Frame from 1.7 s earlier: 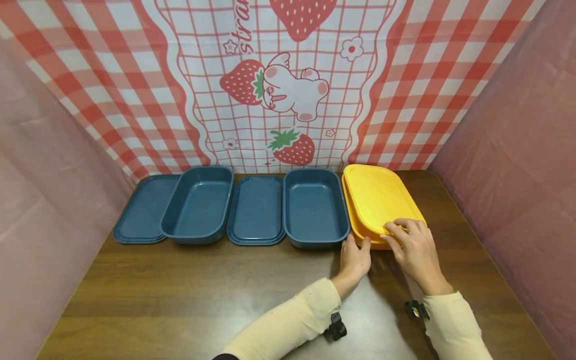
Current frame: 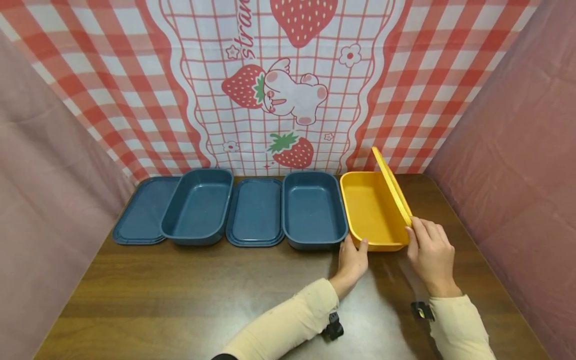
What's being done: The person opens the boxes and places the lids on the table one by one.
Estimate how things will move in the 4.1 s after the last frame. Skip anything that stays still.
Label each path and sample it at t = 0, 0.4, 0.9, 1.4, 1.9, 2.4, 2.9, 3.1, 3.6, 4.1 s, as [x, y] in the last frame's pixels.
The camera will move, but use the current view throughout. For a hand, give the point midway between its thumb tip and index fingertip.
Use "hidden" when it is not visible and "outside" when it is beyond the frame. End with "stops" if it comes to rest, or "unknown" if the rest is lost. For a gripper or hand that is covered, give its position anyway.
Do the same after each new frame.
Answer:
yellow plastic lid: [393, 187] [412, 194] [423, 194] [428, 194] [433, 198] [434, 201] [436, 205] [437, 207] [438, 212] [435, 213]
right hand: [413, 221] [433, 219] [448, 218] [460, 217] [466, 220] [464, 222] [465, 229] [464, 232] [464, 242] [461, 244]

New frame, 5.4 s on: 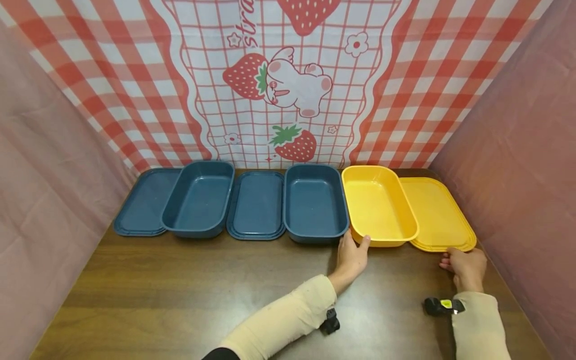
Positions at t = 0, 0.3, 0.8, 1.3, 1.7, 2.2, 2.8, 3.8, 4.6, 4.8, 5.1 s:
right hand: [453, 248] [453, 249] [452, 249] [456, 244] [446, 242] [436, 234] [428, 232] [428, 232] [424, 236] [424, 234] [426, 231]

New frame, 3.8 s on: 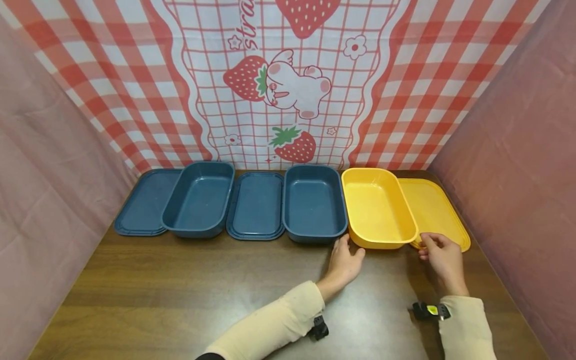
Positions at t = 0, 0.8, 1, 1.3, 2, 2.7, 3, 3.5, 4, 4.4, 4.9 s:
left hand: [360, 239] [359, 244] [359, 243] [360, 241] [365, 239] [367, 235] [361, 231] [351, 225] [338, 217] [333, 210] [327, 206]
right hand: [426, 233] [422, 237] [423, 235] [424, 232] [425, 226] [426, 222] [425, 222] [419, 221] [412, 218] [413, 214] [414, 213]

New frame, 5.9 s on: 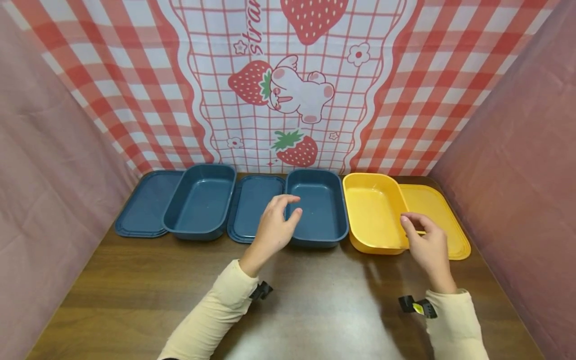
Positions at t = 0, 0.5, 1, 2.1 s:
left hand: [306, 204] [286, 200] [281, 203] unknown
right hand: [405, 216] [400, 216] [394, 218] unknown

